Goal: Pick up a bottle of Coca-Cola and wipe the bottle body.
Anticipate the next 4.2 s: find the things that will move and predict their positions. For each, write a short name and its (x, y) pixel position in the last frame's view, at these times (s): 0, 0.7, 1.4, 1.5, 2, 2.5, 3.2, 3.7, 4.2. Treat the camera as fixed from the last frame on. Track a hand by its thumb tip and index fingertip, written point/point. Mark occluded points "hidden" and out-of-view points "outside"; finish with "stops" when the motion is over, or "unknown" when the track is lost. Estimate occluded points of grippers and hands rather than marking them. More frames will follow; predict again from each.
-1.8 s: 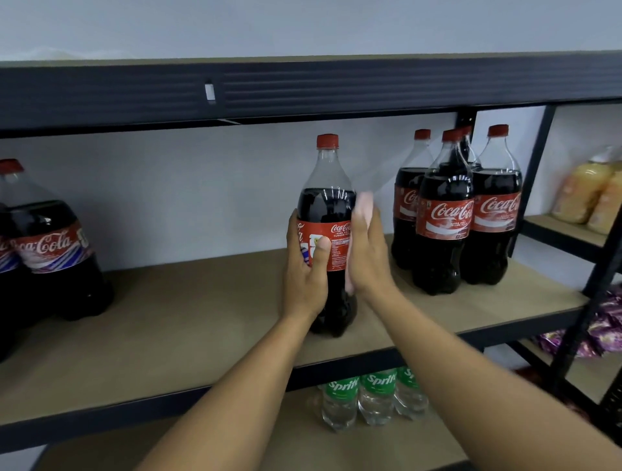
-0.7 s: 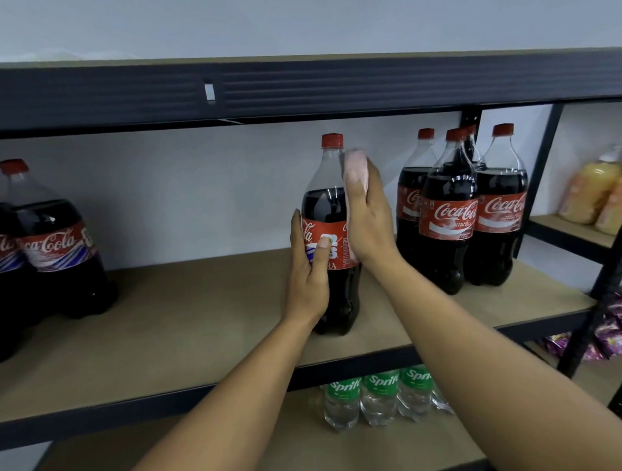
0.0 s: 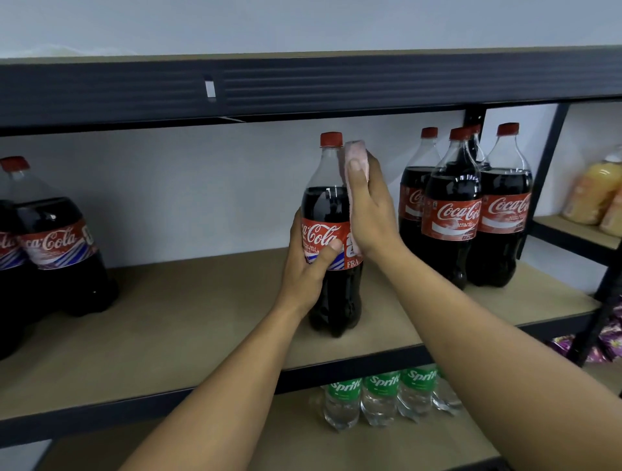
large Coca-Cola bottle: (331, 237) (332, 237) (335, 237) (336, 238) (336, 239) (386, 243) (408, 254) (414, 253) (412, 249)
pink cloth: (353, 175) (360, 180) (360, 274) (365, 245) (359, 253) (440, 194) (480, 152) (500, 152) (484, 151)
left hand: (339, 239)/(313, 208) (333, 234)/(315, 211) (333, 235)/(306, 208) (340, 237)/(306, 207) (333, 233)/(315, 207) (395, 243)/(368, 203) (414, 269)/(385, 211) (447, 274)/(414, 209) (438, 264)/(408, 203)
right hand: (356, 162)/(356, 149) (353, 167)/(359, 152) (363, 249)/(358, 235) (364, 222)/(362, 209) (364, 232)/(369, 212) (454, 157)/(455, 139) (462, 127)/(462, 133) (487, 136)/(481, 142) (468, 128)/(464, 136)

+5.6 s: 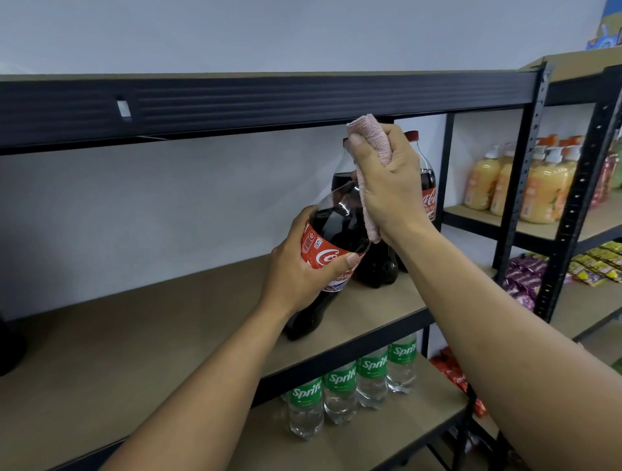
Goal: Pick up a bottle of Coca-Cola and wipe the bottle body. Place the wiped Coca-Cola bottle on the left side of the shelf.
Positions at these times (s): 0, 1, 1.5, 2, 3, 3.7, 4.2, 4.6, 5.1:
large Coca-Cola bottle: (334, 245) (288, 243) (269, 245) (267, 245) (155, 267) outside outside outside outside
pink cloth: (368, 151) (320, 233) (323, 285) (329, 304) stops
left hand: (355, 252)/(321, 205) (302, 239)/(277, 207) (278, 231)/(264, 217) (276, 263)/(248, 239) (173, 290)/(151, 264) outside outside outside outside
right hand: (353, 134)/(355, 135) (318, 212)/(322, 192) (319, 266)/(329, 257) (286, 267)/(293, 249) (186, 289)/(206, 261) (16, 349)/(49, 306) outside outside outside

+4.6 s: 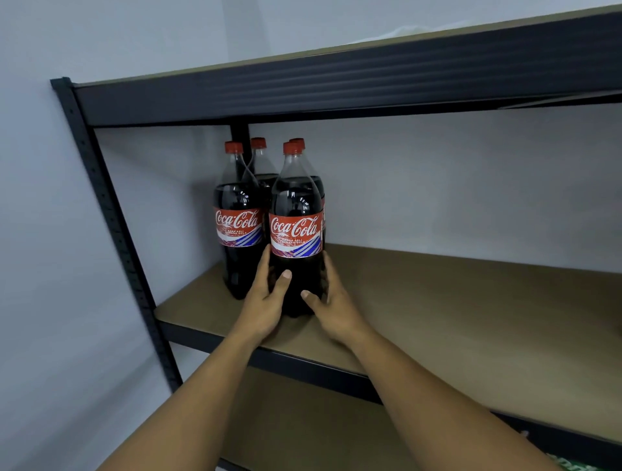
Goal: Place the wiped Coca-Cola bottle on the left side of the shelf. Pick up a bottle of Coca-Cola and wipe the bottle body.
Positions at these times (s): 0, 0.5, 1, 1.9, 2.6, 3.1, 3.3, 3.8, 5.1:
large Coca-Cola bottle: (296, 232) (289, 232) (289, 230) (288, 232) (416, 249) stops
left hand: (289, 271)/(271, 241) (290, 277)/(267, 243) (289, 279)/(265, 244) (287, 281)/(267, 258) (556, 263)/(557, 262) outside outside outside outside
right hand: (300, 292)/(320, 250) (301, 296)/(316, 261) (306, 297)/(318, 263) (312, 287)/(318, 272) outside outside outside outside outside

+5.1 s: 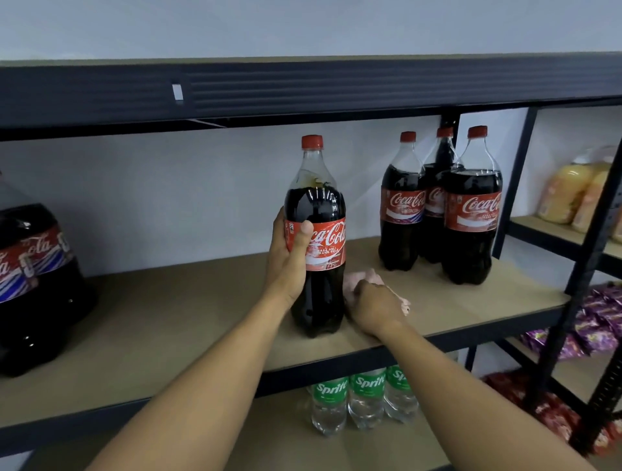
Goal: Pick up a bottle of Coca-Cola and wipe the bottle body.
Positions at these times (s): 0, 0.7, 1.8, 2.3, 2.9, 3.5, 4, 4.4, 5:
pink cloth: (372, 288) (339, 254) (356, 245) (355, 259) (352, 264) (351, 268) (339, 172) (350, 269) (353, 243)
left hand: (313, 220)/(301, 206) (299, 216)/(295, 208) (313, 217)/(296, 195) (312, 216)/(297, 196) (307, 221)/(290, 196) (322, 221)/(287, 189) (309, 217)/(295, 196) (308, 214)/(294, 193) (302, 214)/(290, 194)
right hand: (351, 298)/(363, 288) (343, 221)/(340, 220) (344, 228)/(337, 218) (346, 245)/(340, 230) (347, 253)/(349, 234) (343, 258)/(356, 236) (327, 165)/(344, 144) (339, 251)/(334, 240) (341, 231)/(349, 219)

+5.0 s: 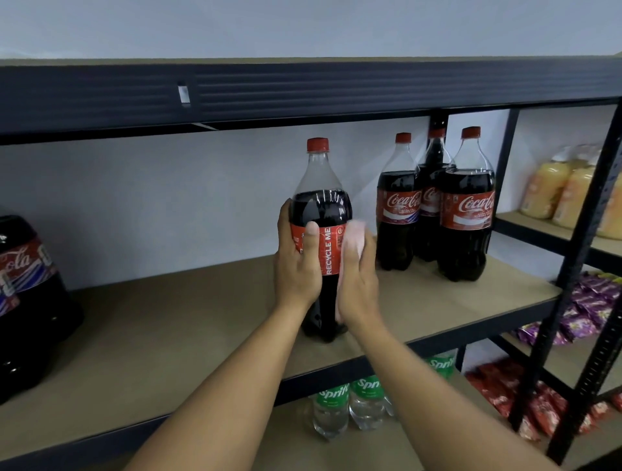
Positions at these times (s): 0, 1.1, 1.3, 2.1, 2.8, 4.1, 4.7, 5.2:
pink cloth: (352, 245) (353, 268) (352, 269) (352, 228) (341, 179) (351, 272) (349, 272) (348, 258)
left hand: (311, 219)/(294, 198) (319, 223)/(289, 195) (326, 228)/(296, 198) (325, 223)/(301, 200) (319, 223)/(300, 198) (313, 226)/(289, 201) (322, 228)/(297, 198) (320, 221)/(295, 199)
right hand: (350, 236)/(354, 222) (357, 259)/(352, 241) (353, 261)/(351, 242) (346, 215)/(349, 199) (333, 170)/(344, 151) (353, 257)/(348, 238) (352, 259)/(349, 239) (346, 241)/(353, 222)

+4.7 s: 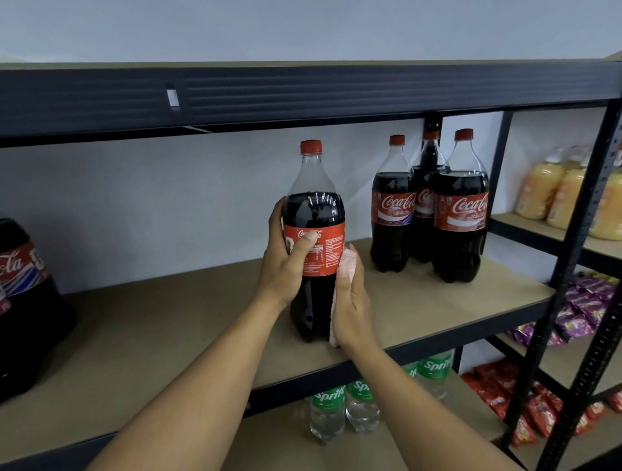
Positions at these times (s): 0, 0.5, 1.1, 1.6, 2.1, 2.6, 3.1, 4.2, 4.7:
pink cloth: (343, 274) (342, 260) (342, 266) (340, 217) (342, 274) (338, 276) (323, 185) (343, 273) (337, 271)
left hand: (316, 230)/(291, 201) (313, 223)/(289, 201) (309, 224)/(290, 202) (303, 225)/(282, 200) stops
right hand: (345, 261)/(343, 241) (338, 243)/(346, 224) (343, 248)/(333, 236) (336, 212)/(337, 196) (344, 262)/(341, 243) (336, 262)/(348, 241) (315, 183)/(325, 161) (344, 260)/(332, 249) (333, 257)/(343, 240)

